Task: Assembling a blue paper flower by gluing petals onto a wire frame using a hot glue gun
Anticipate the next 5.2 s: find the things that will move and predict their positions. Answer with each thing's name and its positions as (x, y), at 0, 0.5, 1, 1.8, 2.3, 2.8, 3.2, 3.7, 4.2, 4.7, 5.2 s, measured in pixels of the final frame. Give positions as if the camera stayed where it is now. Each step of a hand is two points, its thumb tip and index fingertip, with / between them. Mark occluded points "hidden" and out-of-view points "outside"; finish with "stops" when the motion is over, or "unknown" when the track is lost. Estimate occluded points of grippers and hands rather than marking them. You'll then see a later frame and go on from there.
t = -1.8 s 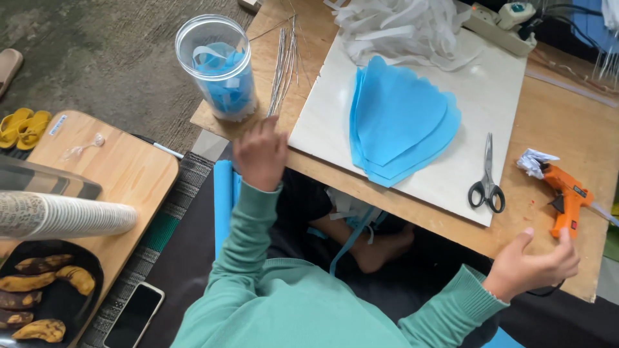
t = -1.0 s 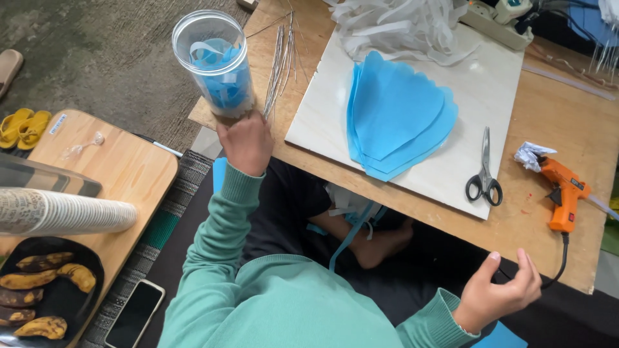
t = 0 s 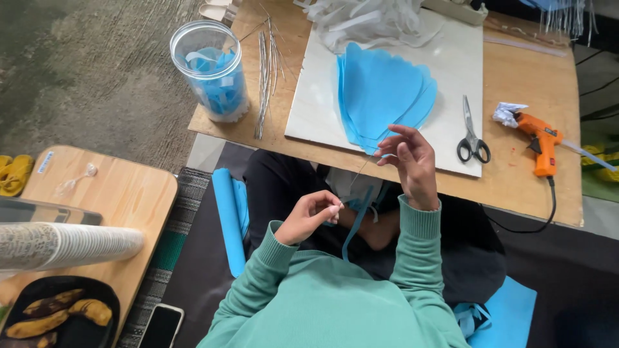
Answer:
thin metal wire: (362, 170) (399, 169) (406, 167) (416, 159) (410, 151) (417, 155) (417, 155) (423, 154) (418, 152) (444, 160) (440, 164)
left hand: (338, 208)/(343, 205) (349, 219)/(352, 218) (350, 217)/(354, 217) (359, 216)/(360, 215) (361, 214)/(364, 213) (359, 213)/(362, 210) (385, 198)/(394, 195) (389, 195)/(392, 188) (381, 195)/(383, 192) (391, 203)/(395, 200) (396, 207)/(401, 201)
right hand: (401, 142)/(392, 127) (431, 135)/(423, 135) (432, 137)/(430, 137) (443, 128)/(439, 129) (435, 114)/(433, 111) (451, 114)/(450, 110) (446, 116)/(445, 107) (454, 118)/(454, 113) (439, 120)/(438, 114) (477, 126)/(464, 125) (459, 138)/(452, 137)

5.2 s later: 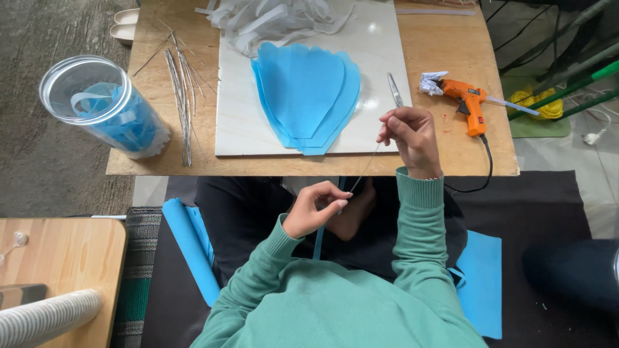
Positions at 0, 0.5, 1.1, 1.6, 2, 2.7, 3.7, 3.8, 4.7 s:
thin metal wire: (377, 148) (371, 132) (365, 120) (364, 114) (343, 114) (335, 97) (339, 94) (337, 92) (236, 101)
left hand: (346, 200)/(349, 193) (339, 191)/(341, 185) (340, 187)/(341, 179) (337, 183)/(337, 180) (333, 177)/(335, 172) (325, 169)/(323, 159) (320, 170)/(323, 166) (320, 170)/(322, 165) (245, 137)/(232, 129)
right hand: (389, 118)/(383, 118) (387, 98)/(379, 97) (374, 77)/(368, 75) (377, 64)/(373, 66) (374, 73)/(357, 55) (327, 108)/(329, 103) (342, 30)/(343, 36) (339, 27)/(341, 35) (437, 75)/(435, 66)

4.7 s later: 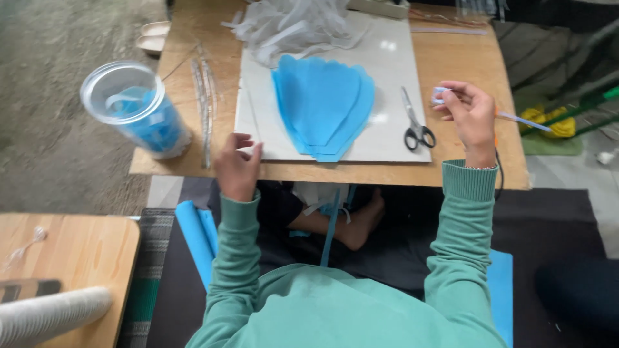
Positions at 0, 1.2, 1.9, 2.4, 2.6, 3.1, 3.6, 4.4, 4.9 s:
orange hot glue gun: (493, 116) (500, 102) (492, 102) (532, 101) (518, 107) (490, 105) (501, 103) (489, 106) (488, 113)
crumpled white paper: (440, 96) (442, 86) (439, 87) (439, 89) (440, 88) (436, 91) (440, 70) (410, 96) (391, 128)
left hand: (260, 146)/(248, 138) (441, 102)/(447, 75) (435, 103)/(440, 75) (436, 105)/(438, 76) (440, 100)/(440, 74) (435, 82)/(435, 79) (433, 62)/(432, 63) (399, 89)/(399, 88) (371, 114)/(372, 108)
right hand: (445, 92)/(443, 84) (492, 129)/(506, 131) (483, 129)/(500, 127) (522, 133)/(538, 131) (510, 135)/(526, 136) (484, 131)/(501, 127) (496, 124)/(506, 130) (477, 115)/(495, 118) (400, 140)/(406, 123)

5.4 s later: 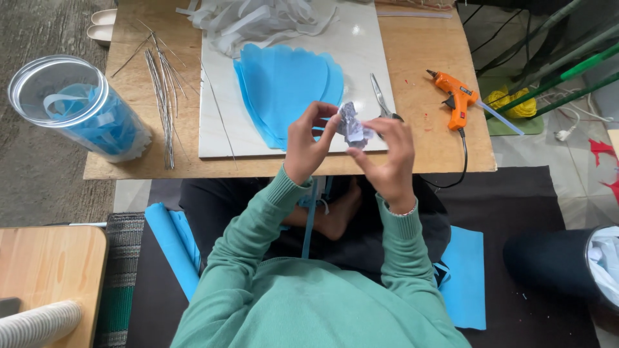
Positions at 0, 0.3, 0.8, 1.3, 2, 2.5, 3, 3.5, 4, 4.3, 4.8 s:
crumpled white paper: (353, 127) (356, 131) (362, 144) (368, 154) (362, 149) (361, 150) (364, 153) (371, 156) (374, 140) (374, 142) (379, 164)
left hand: (340, 116)/(336, 111) (359, 137)/(348, 116) (341, 152)/(347, 119) (338, 163)/(346, 133) (346, 156)/(350, 123) (363, 151)/(349, 120) (360, 154)/(344, 121) (352, 149)/(342, 121) (349, 132)/(337, 112) (348, 134)/(336, 114) (358, 212)/(356, 212)
right hand: (344, 149)/(363, 124) (359, 132)/(364, 135) (393, 125)/(394, 131) (395, 122)/(398, 130) (370, 141)/(374, 125) (377, 142)/(381, 141) (385, 145)/(391, 148) (394, 144)/(398, 144) (433, 145)/(450, 152) (444, 145)/(461, 158) (427, 164)/(450, 164)

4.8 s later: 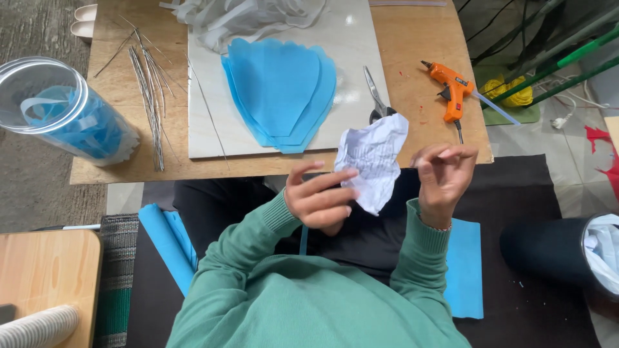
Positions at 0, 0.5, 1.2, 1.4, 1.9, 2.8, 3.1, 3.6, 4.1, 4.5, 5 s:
orange hot glue gun: (455, 84) (455, 84) (455, 84) (455, 84) (455, 84) (470, 77) (460, 84) stops
crumpled white paper: (371, 160) (377, 169) (428, 97) (429, 94) (424, 101) stops
stack of blue paper petals: (279, 93) (279, 93) (279, 93) (279, 93) (279, 93) (279, 93) (279, 91) (282, 89) (279, 107) (274, 100) outside
single blue paper petal: hidden hidden hidden hidden hidden hidden hidden hidden (287, 75) (384, 47) (407, 110)
left hand: (350, 211)/(349, 211) (351, 201)/(347, 209) (315, 136)/(299, 113) (306, 135)/(290, 113) (271, 135)/(255, 124) (262, 116)/(252, 97) (245, 95)/(218, 81) (246, 94)/(234, 77) (263, 106)/(242, 81) (247, 101)/(238, 73) outside
right hand: (421, 159)/(444, 158) (395, 168)/(420, 151) (444, 101)/(459, 90) (441, 101)/(449, 95) (481, 119)/(480, 130) (477, 94)/(478, 106) (468, 98)/(476, 108) (333, 92)/(353, 61) (310, 63)/(315, 58) (415, 70)/(423, 67) (440, 130)/(441, 134)

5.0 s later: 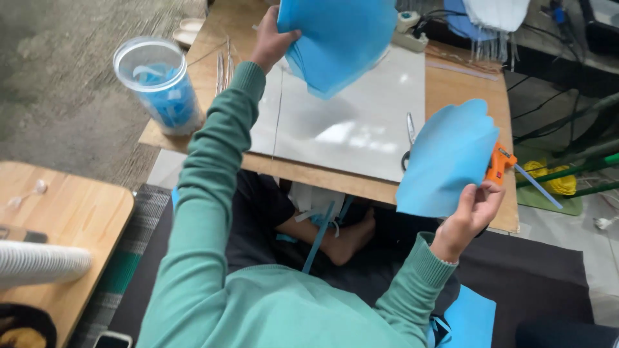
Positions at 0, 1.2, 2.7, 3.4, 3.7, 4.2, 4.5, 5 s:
thin metal wire: (279, 114) (279, 114) (279, 114) (256, 75) (255, 76) (327, 133) (354, 126) (356, 136)
stack of blue paper petals: (337, 37) (311, 18) stops
single blue paper petal: (447, 159) (343, 135) (347, 121) stops
left hand: (299, 32)/(288, 10) (273, 104)/(273, 75) (263, 101)/(253, 114) (247, 103)/(250, 101) (243, 95)/(244, 100) (311, 164)/(314, 163) (326, 181)/(331, 180) (333, 188)/(335, 187)
right hand: (475, 185)/(476, 189) (373, 122)/(383, 124) (354, 137)/(362, 117) (348, 157)/(356, 145) (352, 154)/(359, 140) (353, 130)/(348, 118) (361, 136)/(358, 130) (359, 145)/(359, 140)

